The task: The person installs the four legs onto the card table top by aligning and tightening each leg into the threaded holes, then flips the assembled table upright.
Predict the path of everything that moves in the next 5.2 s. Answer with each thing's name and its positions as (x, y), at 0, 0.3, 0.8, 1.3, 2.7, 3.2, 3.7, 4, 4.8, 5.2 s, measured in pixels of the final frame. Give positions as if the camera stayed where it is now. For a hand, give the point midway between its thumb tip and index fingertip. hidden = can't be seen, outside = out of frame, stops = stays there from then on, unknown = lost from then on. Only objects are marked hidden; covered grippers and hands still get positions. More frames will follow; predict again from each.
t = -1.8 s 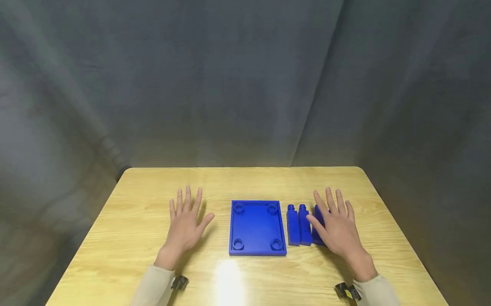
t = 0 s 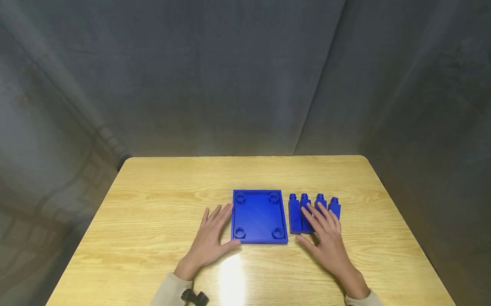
blue table leg: (295, 214) (295, 214) (295, 214) (295, 214) (294, 214) (295, 214) (300, 215) (305, 216) (303, 213) (308, 214)
right hand: (303, 224) (298, 225) (295, 227) (297, 228) (293, 224) (298, 224) (304, 219) (307, 217) (315, 213) (319, 211)

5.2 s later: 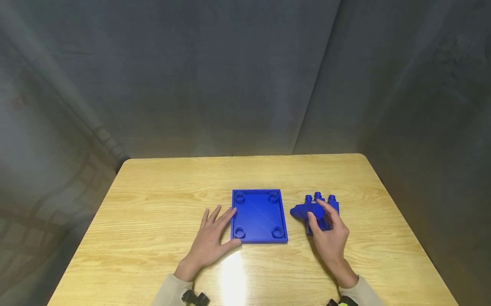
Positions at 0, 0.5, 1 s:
blue table leg: (307, 212) (303, 201) (287, 193)
right hand: (318, 210) (311, 196) (296, 187)

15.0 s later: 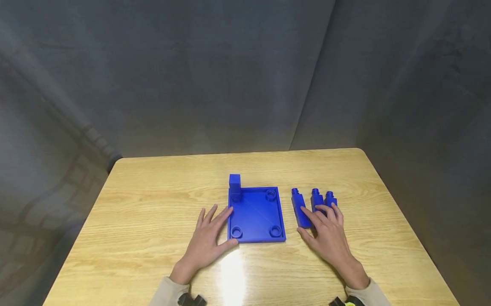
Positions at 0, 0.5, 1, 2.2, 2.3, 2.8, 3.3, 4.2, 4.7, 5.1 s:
blue table leg: (301, 209) (299, 208) (304, 208) (302, 193) (297, 190) (281, 184) (276, 184) stops
right hand: (304, 222) (310, 217) (320, 211) (309, 186) (305, 183) (288, 171) (281, 173) (279, 176) (279, 179) (281, 179)

